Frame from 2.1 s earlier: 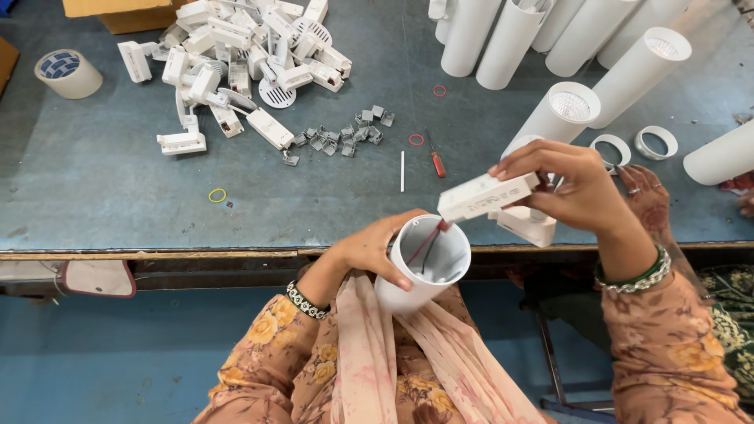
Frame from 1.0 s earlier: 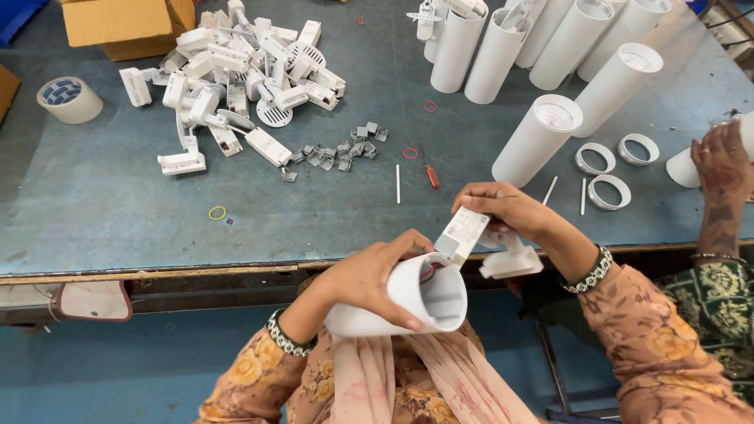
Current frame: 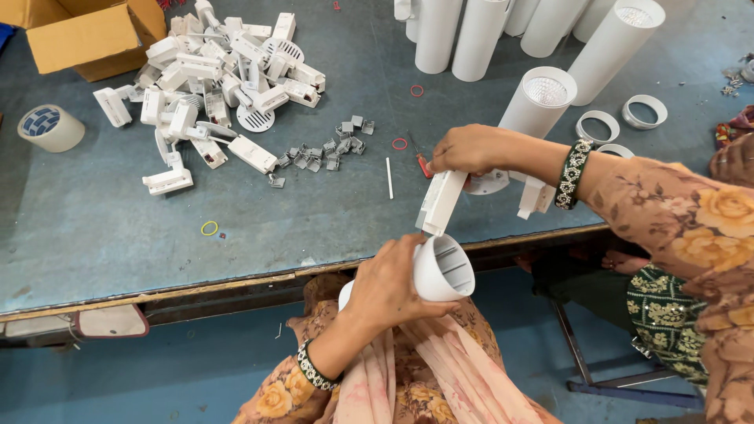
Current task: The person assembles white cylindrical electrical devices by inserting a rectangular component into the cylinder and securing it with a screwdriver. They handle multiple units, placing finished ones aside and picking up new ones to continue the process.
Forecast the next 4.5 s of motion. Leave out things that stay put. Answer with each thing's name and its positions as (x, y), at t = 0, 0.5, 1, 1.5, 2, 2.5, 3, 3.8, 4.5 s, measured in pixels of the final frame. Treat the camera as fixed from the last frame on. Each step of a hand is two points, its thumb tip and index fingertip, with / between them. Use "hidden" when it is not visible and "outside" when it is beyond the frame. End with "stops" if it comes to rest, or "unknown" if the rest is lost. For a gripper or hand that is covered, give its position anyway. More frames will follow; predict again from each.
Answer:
white cylindrical housing: (412, 278) (396, 261) (375, 257) (367, 227) (399, 190) outside outside outside outside
white rectangular driver with vented cap and mount: (443, 200) (441, 199) (450, 197) (428, 159) (392, 131) (350, 9) outside outside outside
left hand: (453, 309)/(418, 236) (437, 286)/(399, 226) (432, 281)/(398, 222) (416, 250)/(373, 194) (413, 203)/(380, 144) outside outside (384, 22)/outside (364, 202)/(363, 179)
right hand: (432, 166)/(444, 178) (431, 178)/(448, 186) (456, 186)/(462, 184) (473, 182)/(484, 116) (462, 195)/(467, 183) (464, 195)/(466, 189) (469, 209)/(471, 203) (468, 203)/(469, 199) (464, 197)/(466, 193)

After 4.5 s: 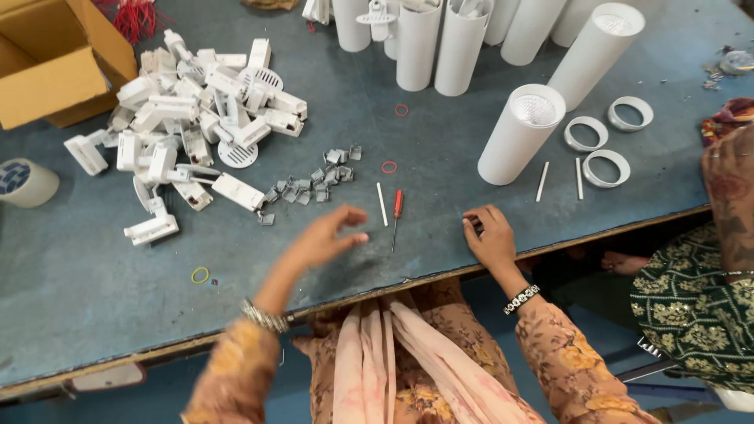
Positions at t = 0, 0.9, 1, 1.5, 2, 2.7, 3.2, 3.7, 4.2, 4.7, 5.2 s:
white cylindrical housing: (521, 134) (521, 134) (521, 134) (508, 142) (549, 135) (680, 46) (624, 49) stops
white cylindrical housing: (595, 54) (595, 54) (595, 54) (595, 54) (595, 54) (595, 54) (595, 54) (570, 58) (475, 225) (408, 290) (382, 278)
left hand: (365, 239)/(361, 214) (385, 267)/(375, 251) (387, 267)/(376, 252) (384, 269)/(375, 254) (381, 266)/(374, 251) (498, 212)/(485, 180) (502, 212)/(490, 179) (501, 216)/(489, 184) (421, 241)/(423, 222) (391, 319)/(383, 295) (365, 337)/(363, 333)
right hand: (465, 221)/(467, 216) (464, 226)/(465, 221) (466, 220)/(476, 208) (479, 172)/(519, 141) (517, 163)/(564, 136) (636, 55)/(695, 47) (631, 49)/(684, 35) (548, 65)/(594, 50) (490, 237)/(486, 204) (434, 257)/(395, 246) (408, 250)/(381, 254)

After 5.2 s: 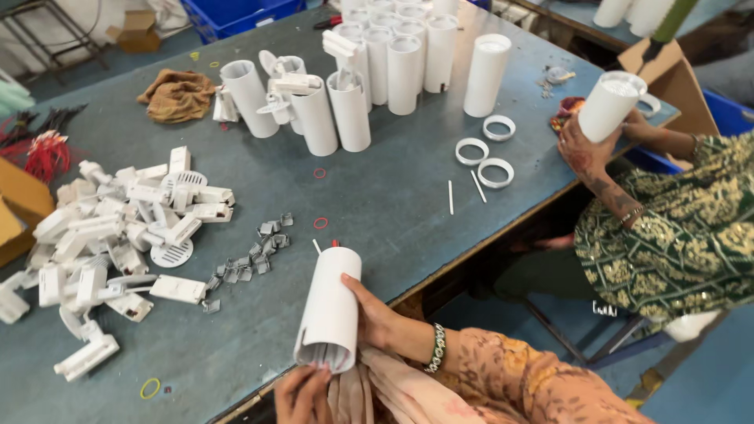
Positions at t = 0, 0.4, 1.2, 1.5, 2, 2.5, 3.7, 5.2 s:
white cylindrical housing: (330, 309) (315, 323) (261, 335) (272, 323) (271, 312) (261, 327) (272, 311) (278, 301)
left hand: (328, 368)/(323, 364) (339, 382)/(329, 364) (320, 359)/(312, 351) (348, 352)/(318, 333) (326, 344)/(321, 317) (312, 358)/(310, 352) (275, 378)/(273, 372) (279, 318)/(274, 308)
right hand: (346, 276)/(326, 291) (315, 302)/(313, 306) (250, 334)/(270, 308) (322, 313)/(322, 305) (334, 332)/(331, 318) (290, 322)/(285, 310) (268, 327)/(247, 305) (304, 317)/(300, 313)

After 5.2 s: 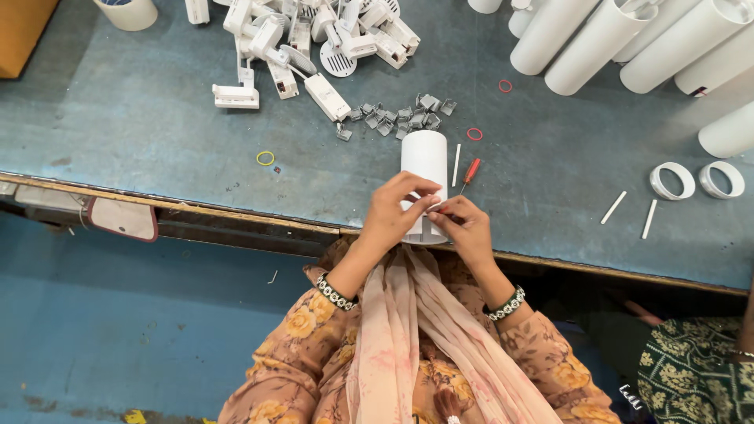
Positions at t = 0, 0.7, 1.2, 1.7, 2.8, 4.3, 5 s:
white cylindrical housing: (424, 186) (433, 183) (392, 187) (392, 177) (400, 191) stops
white rectangular driver with vented cap and mount: (328, 97) (328, 97) (328, 97) (324, 97) (516, 178) (503, 180) (478, 214)
red-handled screwdriver: (469, 175) (469, 175) (469, 175) (469, 175) (469, 175) (472, 160) (467, 159)
left hand: (432, 204)/(434, 192) (450, 216)/(446, 210) (426, 218)/(421, 210) (440, 211)/(441, 193) (442, 218)/(438, 211) (433, 224)/(430, 217) (438, 220)/(435, 215)
right hand: (434, 217)/(434, 210) (450, 219)/(455, 196) (440, 208)/(435, 198) (320, 117)/(335, 88) (541, 169)/(522, 160) (479, 182)/(482, 162) (486, 229)/(483, 215)

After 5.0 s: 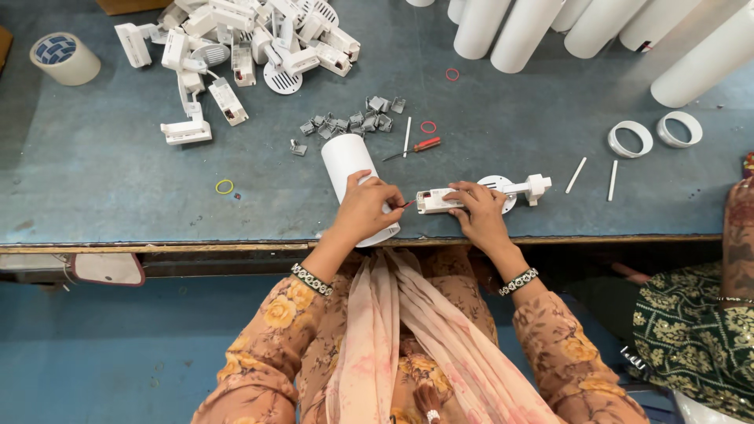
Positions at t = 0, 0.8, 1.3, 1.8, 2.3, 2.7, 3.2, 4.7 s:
white rectangular driver with vented cap and mount: (442, 200) (423, 213) stops
red-handled screwdriver: (419, 147) (423, 148) (486, 147) (446, 182) (434, 185) (430, 186) (418, 189) (429, 180)
right hand: (452, 213)/(447, 200) (428, 154)/(426, 141) (485, 146)/(492, 136) (450, 177)/(456, 159) (435, 183)/(438, 164) (433, 185)/(435, 167) (422, 198)/(425, 184) (431, 189)/(434, 174)

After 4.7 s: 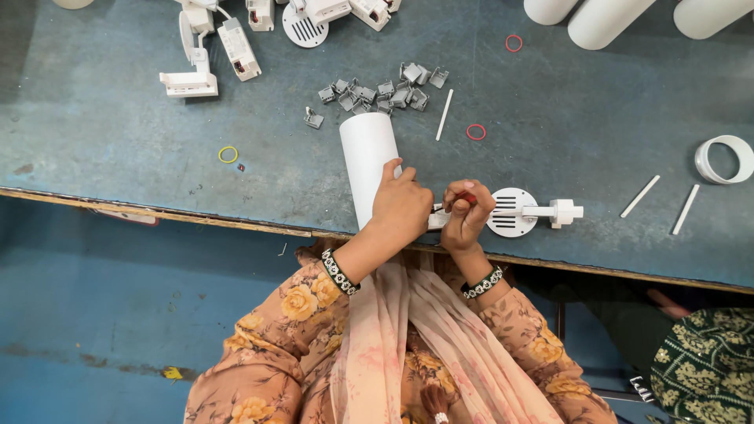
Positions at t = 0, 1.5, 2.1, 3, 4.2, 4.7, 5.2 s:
white cylindrical housing: (375, 171) (369, 171) (375, 190) (375, 190) (374, 185) stops
red-handled screwdriver: (459, 201) (457, 204) (513, 155) (536, 147) stops
small grey plastic clip: hidden hidden hidden (354, 147) (426, 218) hidden hidden
left hand: (416, 209)/(414, 210) (423, 201)/(421, 206) (418, 194)/(417, 188) (358, 170)/(349, 144) (391, 255)/(405, 223) (396, 256)/(408, 223) (392, 260)/(398, 221)
right hand: (460, 203)/(468, 183) (452, 207)/(463, 191) (513, 154)/(529, 137) (475, 230)/(451, 220) (425, 231)/(424, 214) (426, 233)/(427, 215) (422, 231)/(424, 206)

